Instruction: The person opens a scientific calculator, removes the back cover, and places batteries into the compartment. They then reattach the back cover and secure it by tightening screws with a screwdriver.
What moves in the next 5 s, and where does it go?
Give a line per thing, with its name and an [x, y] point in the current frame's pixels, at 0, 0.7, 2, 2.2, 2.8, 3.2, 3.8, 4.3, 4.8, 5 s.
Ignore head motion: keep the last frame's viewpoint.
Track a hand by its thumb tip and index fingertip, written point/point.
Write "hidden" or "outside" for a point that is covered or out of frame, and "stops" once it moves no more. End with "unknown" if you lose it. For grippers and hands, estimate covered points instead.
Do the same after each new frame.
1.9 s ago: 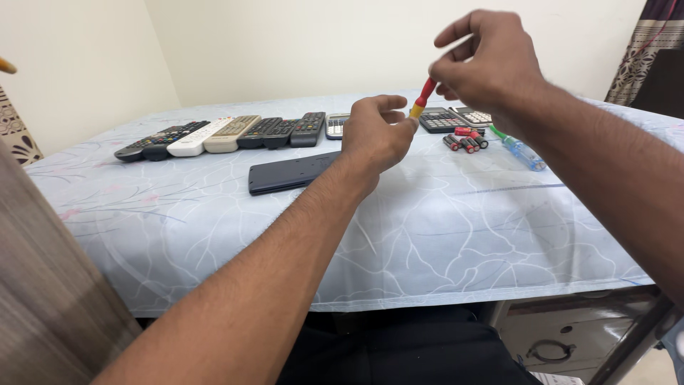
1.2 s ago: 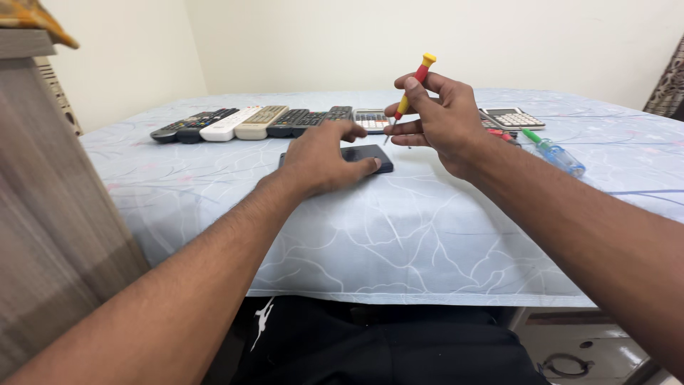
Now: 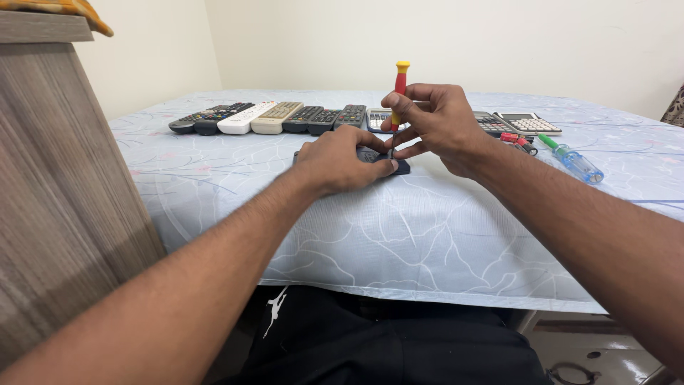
left hand: [388, 174]/[376, 153] [400, 98]/[397, 107] [407, 112]/[402, 110] [405, 111]/[403, 111] [401, 107]/[397, 113] [399, 107]/[398, 111] [402, 107]/[399, 110] [402, 108]/[403, 113] [399, 102]/[394, 108] [400, 103]/[395, 107]
right hand: [391, 97]/[385, 107] [387, 125]/[388, 129] [389, 142]/[395, 139] [389, 145]/[393, 140] [393, 129]/[394, 130] [392, 132]/[383, 131] [387, 134]/[394, 137] [391, 125]/[383, 133] [381, 134]/[385, 135] [383, 132]/[387, 135]

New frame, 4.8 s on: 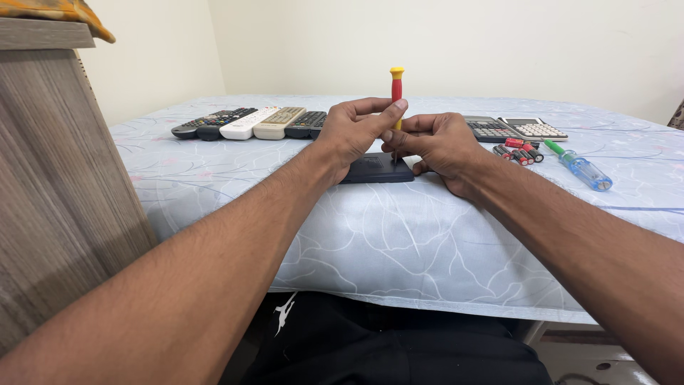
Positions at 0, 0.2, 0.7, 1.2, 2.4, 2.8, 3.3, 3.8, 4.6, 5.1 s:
left hand: [403, 106]/[398, 112] [404, 108]/[399, 111] [405, 103]/[406, 105] [408, 108]/[416, 116] [405, 107]/[404, 108] [410, 113]/[405, 108] [407, 111]/[403, 110] [403, 107]/[402, 110] [407, 104]/[406, 102] [404, 104]/[411, 107]
right hand: [385, 138]/[389, 140] [387, 137]/[391, 139] [395, 130]/[394, 131] [402, 129]/[392, 128] [402, 125]/[394, 128] [395, 133]/[403, 133] [389, 134]/[395, 139] [397, 124]/[387, 129] [393, 126]/[395, 134] [397, 124]/[389, 129]

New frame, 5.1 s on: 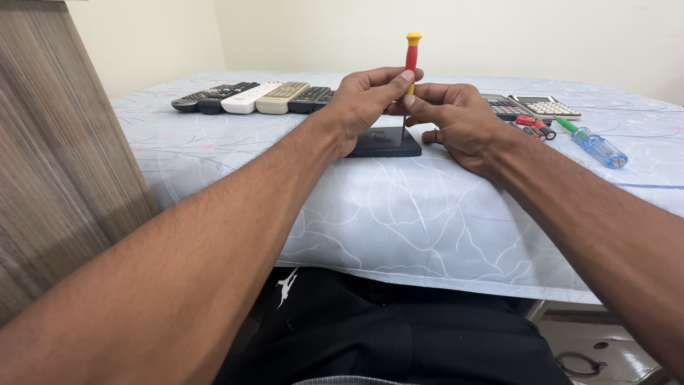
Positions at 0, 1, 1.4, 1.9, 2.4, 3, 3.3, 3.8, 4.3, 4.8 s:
red and yellow screwdriver: [409, 86] [407, 80] [444, 86] [480, 124] [478, 125] [474, 133] [477, 144] stops
left hand: [412, 78]/[419, 83] [405, 73]/[405, 69] [435, 99]/[430, 79] [490, 156]/[469, 153] [481, 155]/[466, 156] [464, 148]/[456, 147] [419, 122]/[420, 121] [440, 134]/[421, 123] [433, 134]/[411, 121] [429, 122]/[432, 115]
right hand: [405, 100]/[396, 105] [411, 107]/[411, 96] [443, 101]/[447, 93] [484, 134]/[487, 131] [479, 142]/[485, 138] [477, 133]/[480, 132] [453, 128]/[452, 121] [443, 137]/[443, 127] [440, 135]/[444, 133] [441, 119]/[444, 122]

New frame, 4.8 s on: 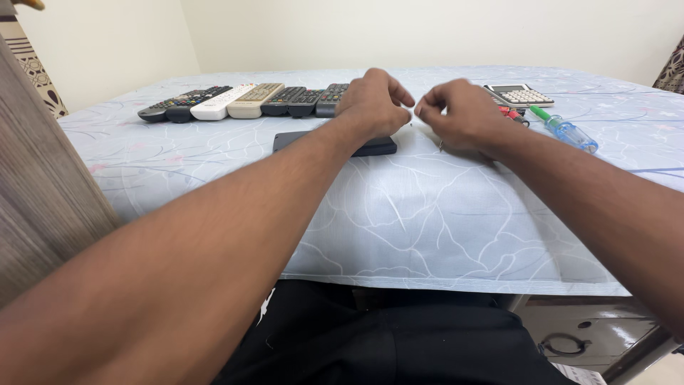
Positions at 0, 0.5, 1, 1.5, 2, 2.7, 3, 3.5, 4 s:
dark blue scientific calculator: [367, 147] [367, 147] [367, 147] [367, 147] [367, 147] [331, 143] [339, 136] [363, 137] [365, 132]
tiny black screw: hidden [421, 77] [413, 78] [402, 78] [406, 86] hidden hidden hidden [377, 148]
left hand: [406, 116]/[408, 109] [421, 89]/[413, 90] [408, 88]/[405, 87] [397, 87]/[391, 82] [400, 97]/[393, 95] [296, 169]/[274, 122] [329, 165]/[286, 130] [355, 171]/[345, 144] [355, 149]/[348, 145]
right hand: [418, 112]/[421, 115] [428, 80]/[424, 99] [421, 77]/[414, 95] [408, 91]/[408, 90] [410, 95]/[410, 100] [400, 106]/[399, 110] [397, 94]/[399, 102] [378, 131]/[380, 129] [383, 151]/[386, 146]

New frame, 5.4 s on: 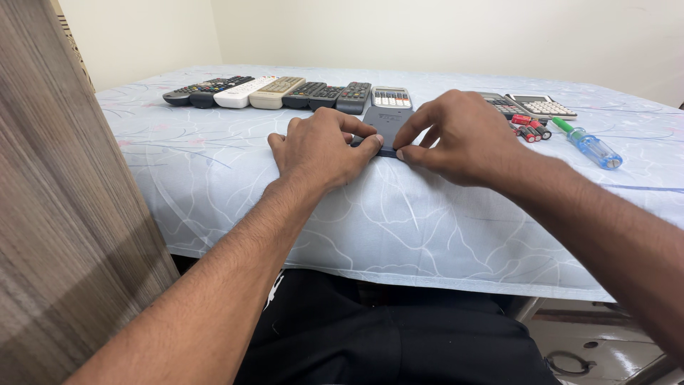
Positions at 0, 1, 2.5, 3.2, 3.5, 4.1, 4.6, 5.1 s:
dark blue scientific calculator: [386, 128] [386, 128] [367, 135] [386, 129] stops
red and yellow screwdriver: hidden hidden [493, 100] [427, 84] [421, 93] [417, 94] [403, 95] [398, 98]
left hand: [377, 146]/[369, 142] [375, 143]/[369, 141] [462, 126]/[461, 109] [386, 166]/[386, 148] [386, 167]/[386, 151] [383, 169]/[385, 153] [405, 41]/[401, 56] [410, 51]/[414, 68]
right hand: [409, 155]/[403, 150] [411, 158]/[404, 149] [480, 99]/[476, 115] [418, 83]/[417, 75] [410, 92]/[408, 85] [407, 96]/[402, 88] [387, 104]/[389, 112] [401, 107]/[382, 108]

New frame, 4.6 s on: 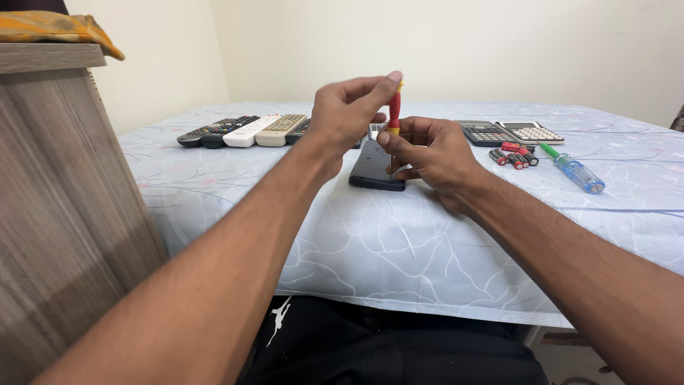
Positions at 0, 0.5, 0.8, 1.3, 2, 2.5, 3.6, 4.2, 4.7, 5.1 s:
left hand: [393, 83]/[392, 94] [398, 92]/[404, 104] [402, 94]/[404, 107] [402, 95]/[412, 104] [402, 105]/[395, 104] [409, 104]/[403, 105] [404, 107]/[399, 111] [411, 110]/[404, 109] [405, 109]/[397, 109] [408, 107]/[399, 105]
right hand: [380, 138]/[383, 143] [393, 141]/[376, 141] [382, 149]/[383, 144] [394, 141]/[377, 142] [397, 132]/[379, 136] [382, 149]/[402, 147] [397, 137]/[379, 144] [385, 153]/[391, 154] [398, 142]/[384, 149] [386, 149]/[387, 152]

